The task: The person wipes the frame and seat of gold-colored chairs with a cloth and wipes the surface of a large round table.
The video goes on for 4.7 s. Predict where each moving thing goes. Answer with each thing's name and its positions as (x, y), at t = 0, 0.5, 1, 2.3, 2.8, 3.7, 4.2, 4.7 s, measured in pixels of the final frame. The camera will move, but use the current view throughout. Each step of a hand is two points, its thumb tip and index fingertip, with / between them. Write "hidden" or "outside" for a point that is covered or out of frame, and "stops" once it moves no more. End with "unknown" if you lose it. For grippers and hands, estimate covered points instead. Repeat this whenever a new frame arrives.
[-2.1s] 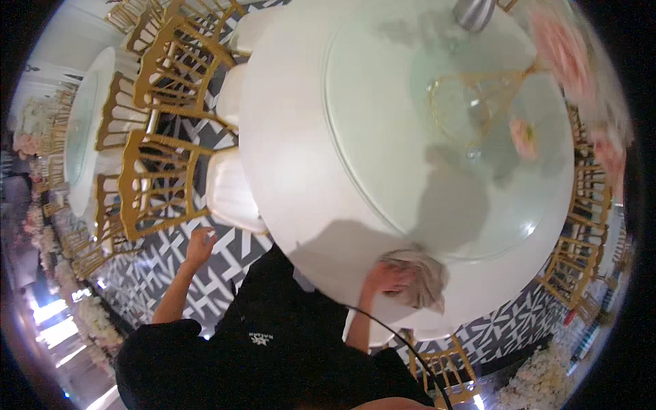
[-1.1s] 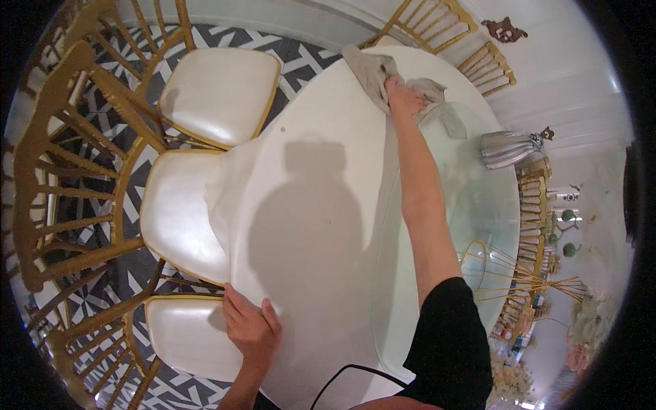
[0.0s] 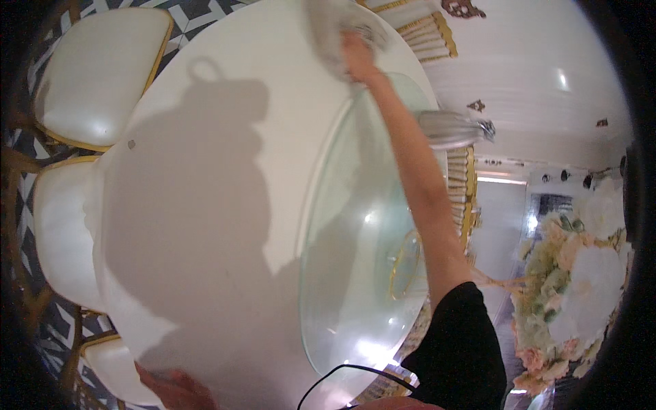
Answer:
grey-beige cleaning cloth: (343, 36) (214, 326) (329, 355) (428, 235) (386, 320) outside outside outside
left hand: (169, 371)/(134, 362) (159, 328)/(122, 317) (124, 288)/(86, 272) (319, 370)/(323, 354) (330, 354)/(341, 339) unknown
right hand: (331, 48)/(334, 34) (249, 381)/(238, 355) (326, 367)/(338, 359) (425, 232)/(423, 229) (375, 324)/(378, 321) outside outside outside

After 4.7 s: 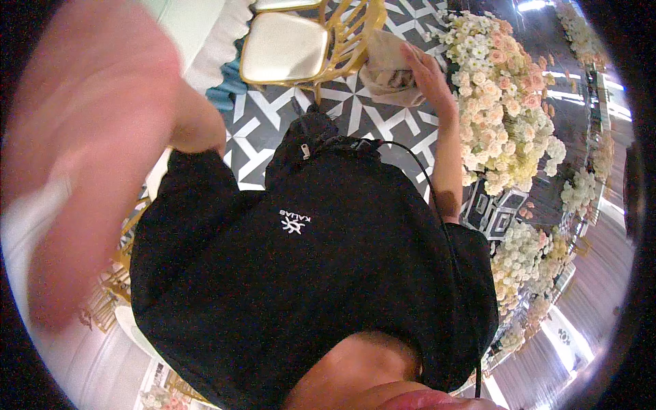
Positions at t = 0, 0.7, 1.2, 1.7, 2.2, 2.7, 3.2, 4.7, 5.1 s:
grey-beige cleaning cloth: (390, 70) (369, 65) (352, 69) (358, 65) (355, 58) (366, 6) (359, 48) outside outside
right hand: (404, 48)/(394, 49) (396, 68)/(389, 54) (388, 73)/(371, 52) (365, 75)/(341, 60) (362, 52)/(351, 51) outside (363, 52)/(351, 52) outside outside

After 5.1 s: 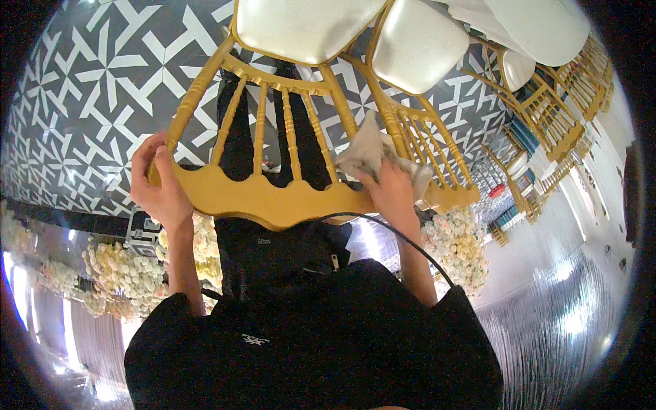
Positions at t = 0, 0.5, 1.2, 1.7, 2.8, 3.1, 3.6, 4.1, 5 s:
grey-beige cleaning cloth: (377, 159) (343, 105) (354, 125) (348, 97) (339, 130) (338, 129) (324, 152) (309, 127) (278, 128)
left hand: (159, 148)/(159, 136) (159, 164)/(159, 150) (153, 169)/(158, 152) (158, 169)/(161, 151) (177, 165)/(172, 149) (179, 165)/(175, 149) (181, 163)/(173, 146) stops
right hand: (360, 174)/(377, 160) (345, 93)/(344, 104) (352, 141)/(366, 130) (342, 104)/(359, 95) (335, 143)/(342, 133) (336, 133)/(342, 125) (306, 174)/(326, 156) (298, 115)/(303, 114) (272, 173)/(287, 138)

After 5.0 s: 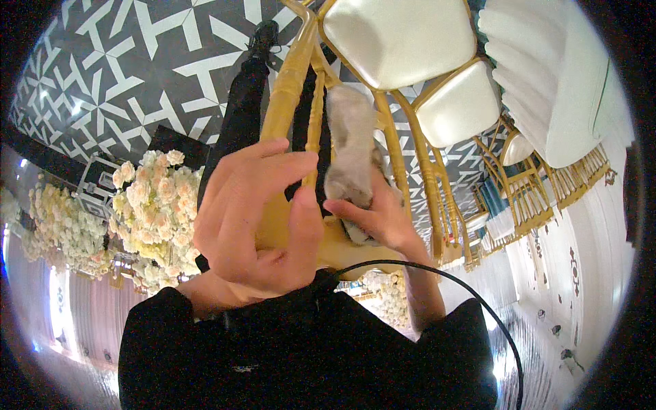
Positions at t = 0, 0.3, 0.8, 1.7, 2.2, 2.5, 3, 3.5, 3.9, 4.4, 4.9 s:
grey-beige cleaning cloth: (351, 154) (349, 99) (346, 167) (356, 110) (344, 122) (342, 130) (303, 81) (311, 112) (355, 98) (330, 35) (335, 25)
left hand: (296, 184)/(299, 161) (312, 184)/(312, 161) (303, 187)/(309, 166) (312, 183)/(317, 163) (318, 184)/(319, 166) (319, 187)/(324, 170) (304, 189)/(311, 172) (297, 190)/(307, 166) (314, 189)/(320, 173) (313, 196)/(316, 177) (311, 194)/(314, 181)
right hand: (333, 204)/(351, 166) (333, 85)/(349, 91) (331, 171)/(331, 161) (376, 105)/(344, 99) (339, 158)/(372, 123) (327, 184)/(340, 142) (310, 89)/(303, 82) (306, 114)/(299, 106) (346, 96)/(355, 84) (315, 74)/(317, 50) (324, 61)/(333, 48)

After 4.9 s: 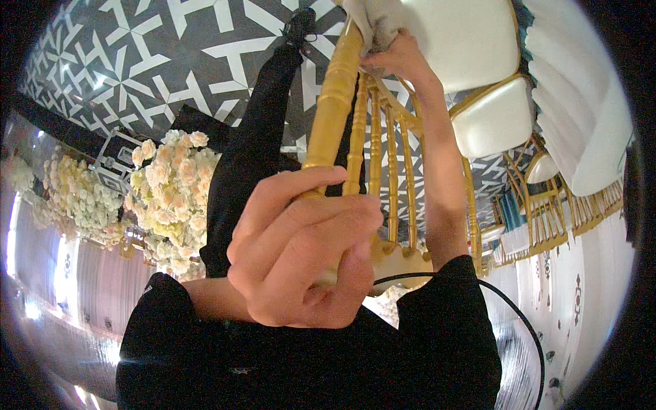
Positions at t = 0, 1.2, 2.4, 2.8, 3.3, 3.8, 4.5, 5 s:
grey-beige cleaning cloth: (375, 23) (347, 55) (354, 81) (358, 99) (359, 87) (367, 101) (391, 114) (378, 107)
left hand: (356, 225)/(362, 213) (344, 239)/(358, 219) (316, 235)/(322, 212) (308, 239)/(303, 208) (253, 234)/(256, 190) (216, 229)/(220, 180) (183, 221)/(186, 182) (206, 219)/(217, 183)
right hand: (361, 59)/(371, 46) (340, 57)/(345, 50) (362, 89)/(358, 69) (360, 105)/(356, 79) (377, 104)/(368, 84) (368, 116)/(364, 113) (400, 135)/(387, 119) (385, 123)/(383, 108)

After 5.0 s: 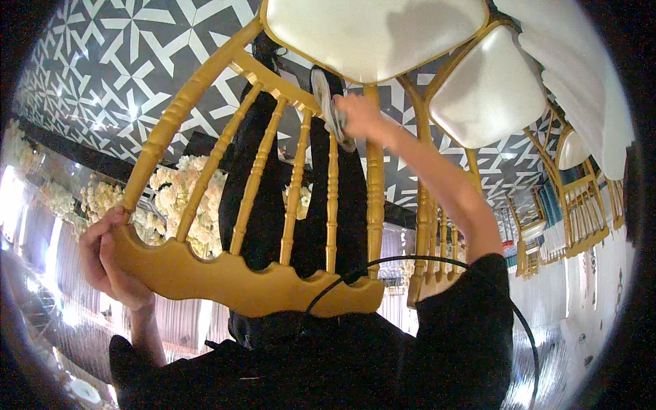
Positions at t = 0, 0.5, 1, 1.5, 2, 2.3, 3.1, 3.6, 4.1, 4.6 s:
grey-beige cleaning cloth: (332, 108) (369, 11) outside outside outside outside outside (289, 26) (374, 86) (374, 84)
left hand: (100, 238)/(106, 219) (103, 247)/(109, 229) (112, 257)/(118, 242) (113, 254)/(124, 242) (118, 251)/(127, 241) (118, 254)/(125, 245) (118, 261)/(126, 250) (119, 264)/(123, 245) (113, 258)/(119, 240) (110, 255)/(116, 231)
right hand: (344, 123)/(339, 106) (392, 2)/outside (353, 3)/outside outside outside outside (283, 61)/(265, 45) (316, 82)/(321, 82) (389, 93)/(381, 89) (426, 65)/(431, 57)

